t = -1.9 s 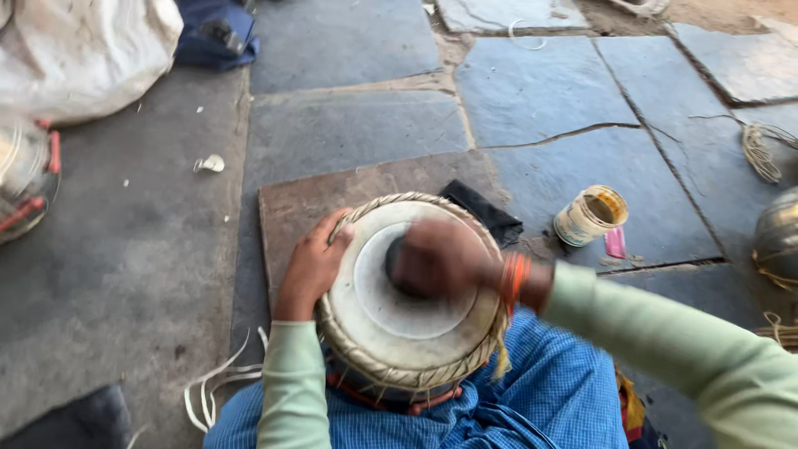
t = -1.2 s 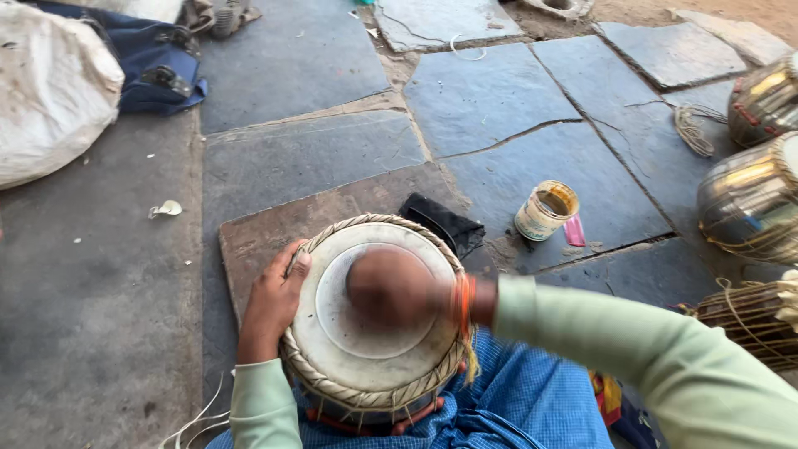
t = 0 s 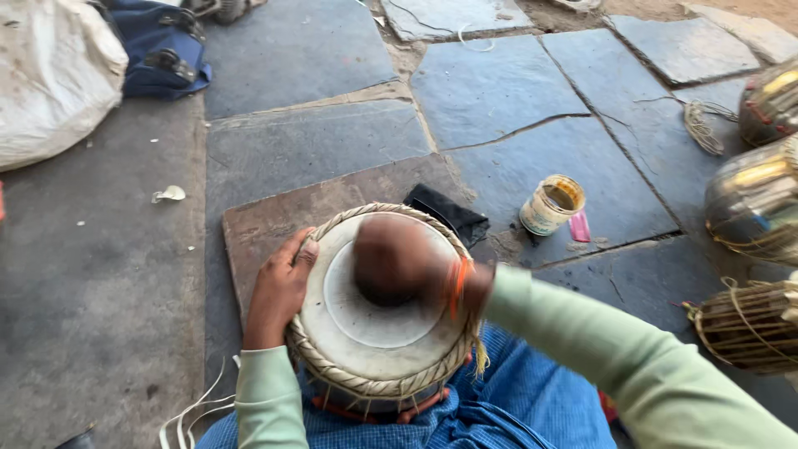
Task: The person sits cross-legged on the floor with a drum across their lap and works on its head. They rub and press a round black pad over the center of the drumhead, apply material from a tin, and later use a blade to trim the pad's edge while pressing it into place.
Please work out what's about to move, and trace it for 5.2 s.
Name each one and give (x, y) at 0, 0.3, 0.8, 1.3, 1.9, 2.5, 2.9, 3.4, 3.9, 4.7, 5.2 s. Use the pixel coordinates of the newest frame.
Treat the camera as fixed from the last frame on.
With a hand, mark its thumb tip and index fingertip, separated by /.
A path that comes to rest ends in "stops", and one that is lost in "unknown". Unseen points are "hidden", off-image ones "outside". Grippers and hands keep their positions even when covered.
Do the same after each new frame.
tabla drum with braided rim and black center: (383, 309) (385, 308) (394, 313) (396, 312) (402, 312) (399, 314) (403, 309) (400, 313) (403, 316) (395, 318) (398, 320)
left hand: (315, 245)/(310, 230) (317, 246)/(311, 231) (322, 249)/(315, 234) (328, 253)/(322, 237) (331, 256)/(324, 236) (330, 256)/(321, 238) (338, 255)/(326, 236) (340, 262)/(325, 242) (343, 261)/(326, 241) (336, 257)/(328, 240) (336, 256)/(330, 240)
right hand: (363, 285)/(378, 276) (371, 310)/(385, 299) (377, 308)/(394, 301) unknown

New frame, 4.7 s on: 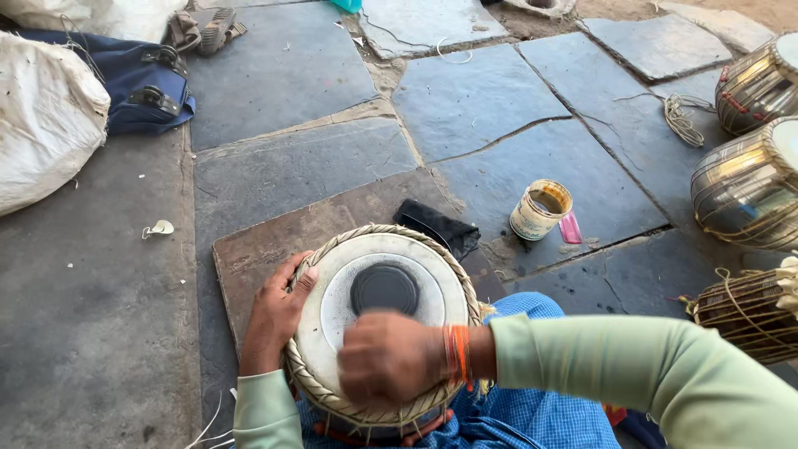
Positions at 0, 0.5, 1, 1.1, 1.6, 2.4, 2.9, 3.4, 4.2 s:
tabla drum with braided rim and black center: (380, 331) (383, 333) (382, 331) (383, 329) (382, 329) (376, 329) (374, 345) (379, 341) (367, 347)
left hand: (314, 271)/(306, 254) (314, 270)/(308, 254) (313, 272)/(307, 254) (313, 273)/(307, 255) (311, 270)/(307, 253) (290, 273)/(294, 260) (293, 289)/(296, 273) (302, 298)/(286, 275) (296, 288)/(295, 268)
right hand: (353, 339)/(365, 327) (350, 290)/(364, 285) (353, 327)/(367, 318) (352, 334)/(366, 323) (338, 271)/(355, 265) (315, 316)/(300, 305) (335, 320)/(330, 312) (336, 308)/(339, 302) (330, 349)/(324, 343)

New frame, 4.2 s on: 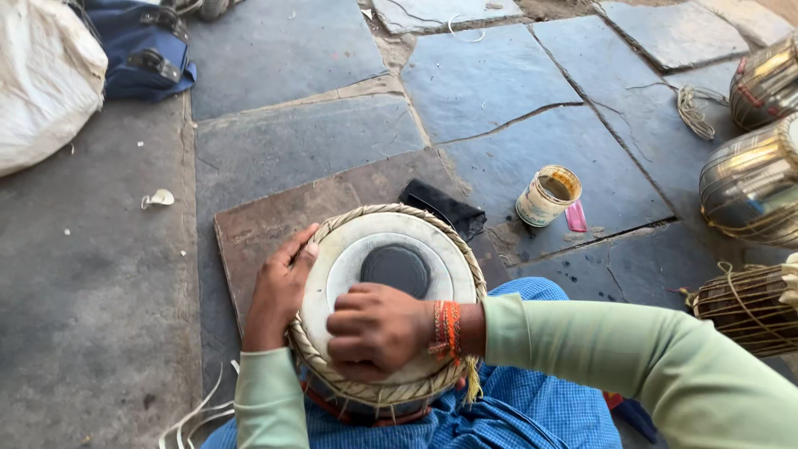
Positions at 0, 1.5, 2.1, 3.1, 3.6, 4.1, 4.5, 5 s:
right hand: (352, 311)/(346, 303) (345, 280)/(345, 272) (340, 305)/(341, 296) (379, 317)/(386, 303) (378, 281)/(390, 278) (381, 322)/(394, 315) (385, 325)/(389, 316) (385, 272)/(391, 264)

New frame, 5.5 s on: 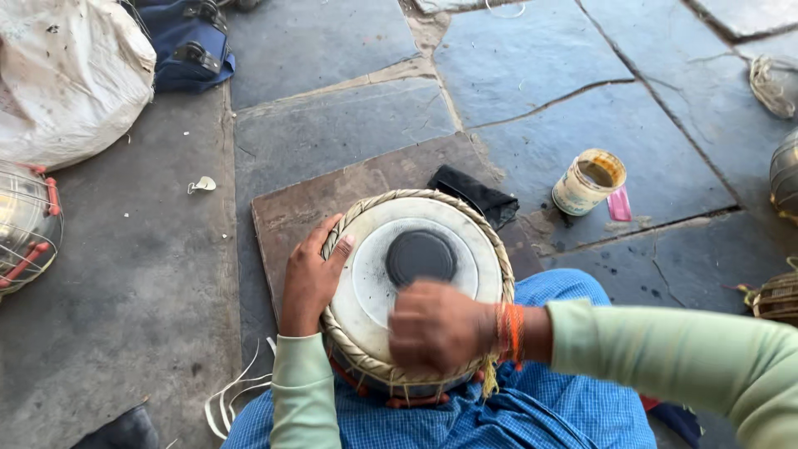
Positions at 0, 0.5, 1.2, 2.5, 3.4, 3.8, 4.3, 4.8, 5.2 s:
tabla drum with braided rim and black center: (416, 296) (415, 296) (418, 295) (419, 296) (426, 285) (435, 276) (434, 273) (442, 270) (436, 273)
left hand: (351, 240)/(337, 215) (348, 240)/(333, 218) (347, 236)/(332, 215) (338, 252)/(330, 230) (437, 251)/(434, 237) (487, 185)/(484, 179) (490, 192)/(489, 189) (449, 173)/(452, 168) (462, 179)/(463, 174)
right hand: (406, 309)/(407, 299) (397, 245)/(398, 236) (385, 240)/(384, 233) (358, 303)/(361, 289) (486, 218)/(481, 181) (512, 199)/(502, 173) (521, 190)/(508, 167) (524, 191)/(505, 174) (520, 188)/(501, 174)

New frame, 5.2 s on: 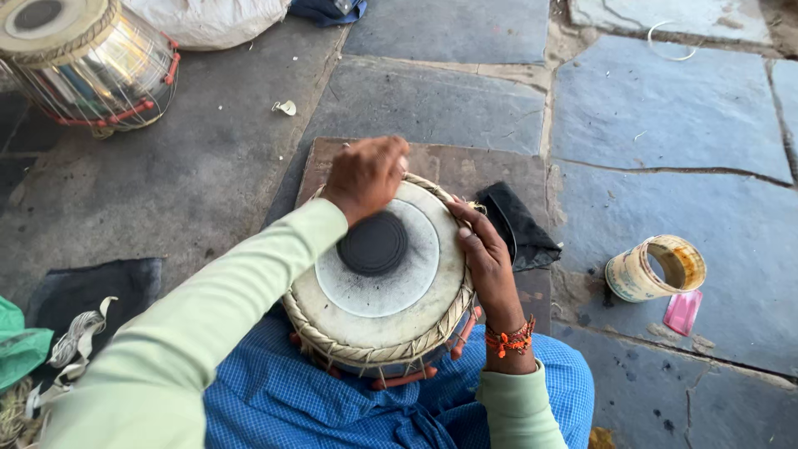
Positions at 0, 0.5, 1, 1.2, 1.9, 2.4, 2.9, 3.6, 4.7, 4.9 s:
tabla drum with braided rim and black center: (379, 277) (369, 275) (366, 277) (368, 278) (362, 270) (367, 269) stops
smooth black polishing stone: hidden hidden hidden hidden hidden hidden (237, 213) (309, 212) hidden hidden
black cloth holding black paste: (516, 228) (516, 228) (510, 222) (512, 224) (521, 217) (522, 213) (523, 212) (526, 202) stops
left hand: (409, 189)/(416, 186) (416, 230)/(416, 229) (372, 226)/(367, 227) (394, 248)/(379, 252) (401, 214)/(388, 217) (374, 205)/(365, 214) (219, 176)/(225, 182) (319, 204)/(317, 190) (283, 173)/(303, 164) (310, 189)/(325, 176)
right hand: (465, 227)/(454, 204) (501, 227)/(494, 216) (507, 253)/(512, 245) (492, 250)/(497, 246) (542, 205)/(554, 199) (511, 243)/(528, 210) (500, 247)/(508, 223) (497, 231)/(516, 207) (504, 242)/(518, 209) (502, 244)/(515, 213)

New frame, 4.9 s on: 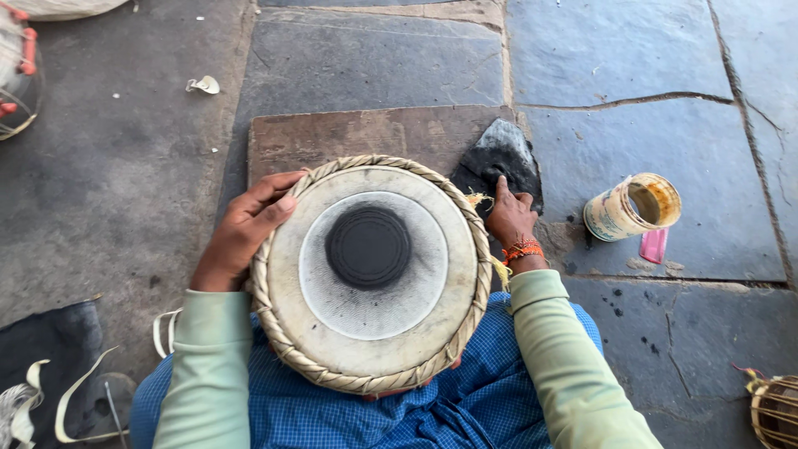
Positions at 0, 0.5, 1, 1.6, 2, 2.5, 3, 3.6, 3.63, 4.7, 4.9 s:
tabla drum with braided rim and black center: (372, 274) (393, 273) (408, 287) (399, 285) (405, 280) (379, 274) (378, 279) (375, 280) (376, 279) (350, 284) (347, 281)
left hand: (293, 206)/(306, 183) (311, 250)/(290, 211) (459, 275)/(444, 195) (434, 269)/(403, 198) (324, 250)/(278, 236) (304, 196)/(317, 164) (305, 199)/(311, 159) (300, 198)/(306, 160) (301, 198)/(306, 160) (279, 203)/(265, 163) (298, 197)/(298, 156)
right hand: (495, 214)/(504, 179) (518, 198)/(533, 167) (541, 196)/(545, 173) (557, 217)/(566, 183) (458, 312)/(486, 258) (341, 353)/(339, 254) (317, 382)/(313, 271) (286, 379)/(296, 270) (284, 380)/(294, 270) (461, 223)/(481, 182) (483, 211)/(508, 176)

